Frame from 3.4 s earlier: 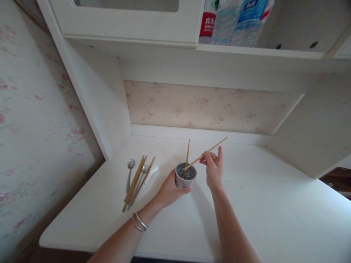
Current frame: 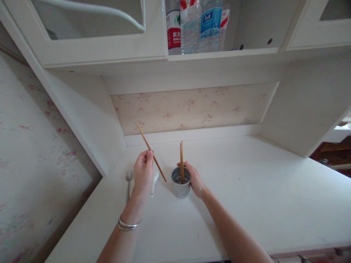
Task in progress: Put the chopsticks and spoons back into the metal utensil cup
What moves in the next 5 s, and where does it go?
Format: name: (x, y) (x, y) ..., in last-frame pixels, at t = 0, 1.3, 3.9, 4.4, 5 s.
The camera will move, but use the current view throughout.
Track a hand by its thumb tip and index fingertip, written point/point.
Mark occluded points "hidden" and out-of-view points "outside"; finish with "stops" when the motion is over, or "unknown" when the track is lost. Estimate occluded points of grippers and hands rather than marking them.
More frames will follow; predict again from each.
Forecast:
wooden chopstick: (133, 189) (133, 189) (136, 191) (158, 174) (193, 145)
right hand: (187, 162)/(178, 166) (186, 162)/(177, 164) (130, 195)/(133, 188) unknown

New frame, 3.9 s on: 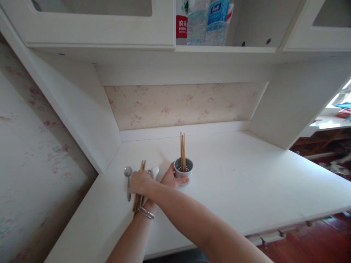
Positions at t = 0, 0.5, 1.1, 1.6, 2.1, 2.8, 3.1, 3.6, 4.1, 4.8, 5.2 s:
wooden chopstick: (138, 186) (161, 168) (199, 138) (195, 142) (185, 151) (186, 151) (186, 151) hidden hidden hidden hidden
wooden chopstick: (143, 188) (143, 188) (143, 188) (143, 188) (143, 188) (143, 188) (143, 188) (143, 188) (144, 189) (144, 190) (144, 170)

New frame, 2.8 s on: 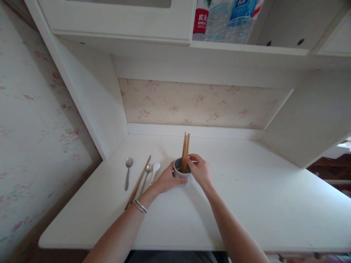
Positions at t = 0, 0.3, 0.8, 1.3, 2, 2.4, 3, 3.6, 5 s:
wooden chopstick: (139, 181) (139, 181) (139, 181) (141, 182) (141, 183) (144, 163) (183, 143) (186, 151) hidden
left hand: (188, 182)/(184, 162) (188, 182)/(184, 162) (182, 186)/(183, 163) (142, 171)/(139, 173) (148, 170)/(144, 174) (146, 155)/(146, 157) (182, 138)/(182, 139) (184, 152)/(184, 153) (191, 177)/(182, 159)
right hand: (187, 158)/(186, 157) (186, 160)/(188, 155) (179, 176)/(184, 160) stops

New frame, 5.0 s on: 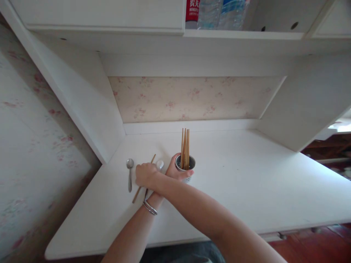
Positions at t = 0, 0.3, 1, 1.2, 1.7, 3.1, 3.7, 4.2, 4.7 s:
wooden chopstick: hidden (143, 179) (171, 133) (195, 132) (191, 147) stops
slender metal spoon: (147, 191) (147, 191) (147, 191) (147, 191) (147, 191) (147, 191) (147, 191) (154, 184) (160, 156)

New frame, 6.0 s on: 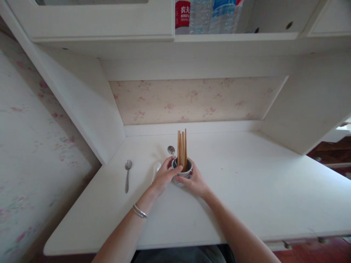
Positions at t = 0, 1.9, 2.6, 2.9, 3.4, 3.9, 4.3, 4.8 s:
slender metal spoon: (174, 156) (165, 155) (172, 157) (173, 158) (175, 157) (174, 158) (174, 156) (174, 153)
metal spoon with wide handle: (128, 175) (179, 150) (188, 159) stops
white ceramic soup spoon: (156, 170) (156, 170) (156, 170) (156, 170) (156, 167) (154, 151) (179, 154) (186, 168)
left hand: (182, 166)/(177, 157) (185, 173)/(182, 161) (188, 173)/(183, 158) (182, 179)/(177, 160) (157, 173)/(153, 171) (158, 152)/(157, 155) (181, 156)/(180, 157) (180, 161)/(180, 161)
right hand: (177, 178)/(183, 158) (176, 153)/(177, 156) (184, 163)/(189, 154) (181, 166)/(184, 158) (182, 166)/(184, 158) (182, 165)/(185, 157) (182, 167)/(184, 158) (179, 171)/(183, 159)

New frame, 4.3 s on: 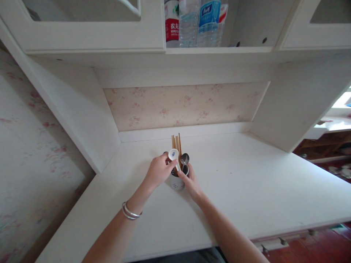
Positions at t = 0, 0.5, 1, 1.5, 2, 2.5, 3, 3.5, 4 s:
perforated metal utensil cup: (178, 180) (178, 179) (196, 161) (220, 152) (221, 153) (219, 154) stops
slender metal spoon: (170, 160) (169, 158) (188, 148) (217, 140) stops
metal spoon with wide handle: (184, 163) (185, 161) (195, 148) (223, 142) stops
white ceramic soup spoon: (175, 159) (182, 172) (194, 155) (225, 148) stops
left hand: (177, 160)/(176, 161) (176, 165)/(177, 165) (166, 173)/(164, 173) (167, 176)/(166, 175) (168, 176)/(168, 176) (171, 177)/(171, 177) (172, 182)/(176, 181) stops
right hand: (179, 171)/(180, 162) (175, 175)/(179, 163) (191, 163)/(198, 152) (214, 152)/(225, 146) (214, 155)/(226, 146) (186, 173)/(186, 174) (169, 177)/(167, 181) stops

